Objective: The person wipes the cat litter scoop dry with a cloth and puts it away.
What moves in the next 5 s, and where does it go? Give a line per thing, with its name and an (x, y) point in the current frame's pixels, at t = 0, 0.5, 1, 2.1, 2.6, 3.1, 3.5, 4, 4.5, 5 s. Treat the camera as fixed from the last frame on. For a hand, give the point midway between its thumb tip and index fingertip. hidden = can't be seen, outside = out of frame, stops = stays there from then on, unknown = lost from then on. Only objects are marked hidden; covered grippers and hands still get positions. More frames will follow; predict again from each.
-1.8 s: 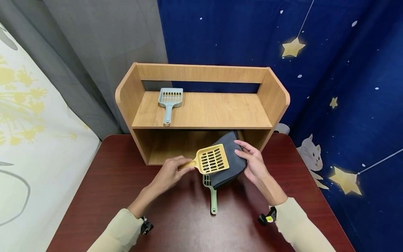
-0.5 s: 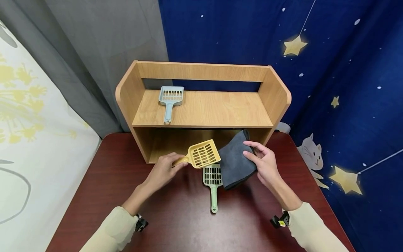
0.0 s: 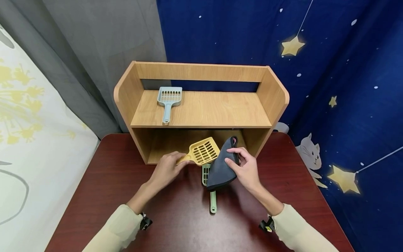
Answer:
yellow litter scoop: (200, 153) (203, 149) (199, 150) (199, 152) (193, 152) (179, 148) (169, 145) (163, 144) stops
dark gray cloth: (223, 167) (203, 175) (222, 164) (224, 163) (230, 162) (235, 162) (235, 163) (236, 163) stops
left hand: (185, 159) (188, 157) (185, 158) (184, 160) (179, 160) (167, 158) (161, 156) (158, 156) stops
right hand: (223, 156) (201, 170) (221, 154) (226, 152) (232, 151) (236, 151) (236, 153) (236, 153) (236, 153) (239, 151)

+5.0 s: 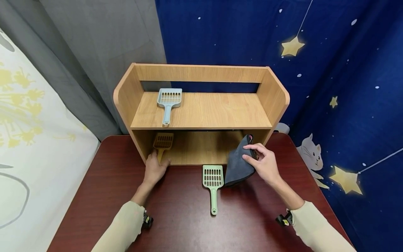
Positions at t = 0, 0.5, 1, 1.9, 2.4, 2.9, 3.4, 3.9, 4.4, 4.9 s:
green litter scoop: (213, 183) (213, 183) (213, 183) (214, 182) (213, 181) (211, 181) (212, 178) (205, 177) (210, 176) (206, 175)
dark gray cloth: (239, 163) (243, 164) (243, 165) (242, 166) (244, 166) (246, 167) (230, 172) (218, 175) (228, 174) (221, 175)
left hand: (159, 155) (186, 166) (204, 181) (203, 184) (200, 187) (197, 185) (200, 180) (202, 179) stops
right hand: (240, 152) (242, 154) (242, 155) (242, 156) (243, 156) (244, 158) (221, 164) (206, 166) (216, 165) (208, 168)

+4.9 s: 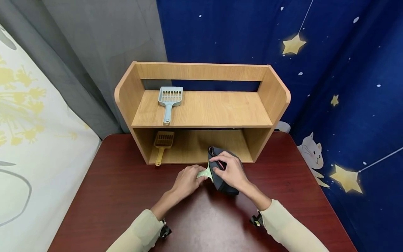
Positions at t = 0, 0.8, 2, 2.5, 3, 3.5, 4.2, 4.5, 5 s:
green litter scoop: (207, 173) (211, 170) (211, 183) (212, 185) (213, 187) (207, 180) (207, 169) (211, 165) (204, 168)
dark gray cloth: (221, 173) (236, 167) (219, 165) (219, 167) (215, 166) (232, 169) (228, 172) (213, 183) (230, 166)
left hand: (203, 175) (197, 175) (196, 184) (196, 185) (197, 186) (192, 181) (191, 174) (195, 171) (189, 174)
right hand: (209, 166) (230, 158) (219, 164) (217, 166) (212, 167) (228, 161) (228, 157) (220, 162) (232, 152)

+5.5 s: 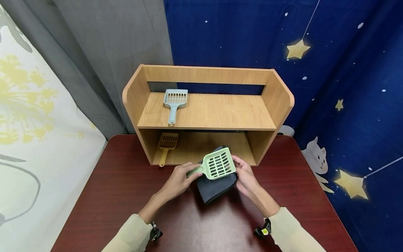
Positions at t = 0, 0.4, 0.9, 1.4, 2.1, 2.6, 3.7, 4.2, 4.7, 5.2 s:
green litter scoop: (213, 166) (211, 165) (206, 167) (202, 161) (210, 156) (205, 158) (205, 155) (200, 151) (197, 147) (193, 145)
dark gray cloth: (217, 182) (225, 176) (236, 167) (232, 172) (207, 183) (224, 172) (230, 175) (248, 175) (251, 177) (237, 183)
left hand: (198, 171) (195, 171) (190, 172) (188, 166) (196, 162) (193, 164) (192, 163) (189, 160) (190, 157) (189, 155)
right hand: (223, 161) (228, 158) (238, 154) (232, 163) (205, 177) (223, 165) (230, 168) (244, 167) (244, 170) (226, 179)

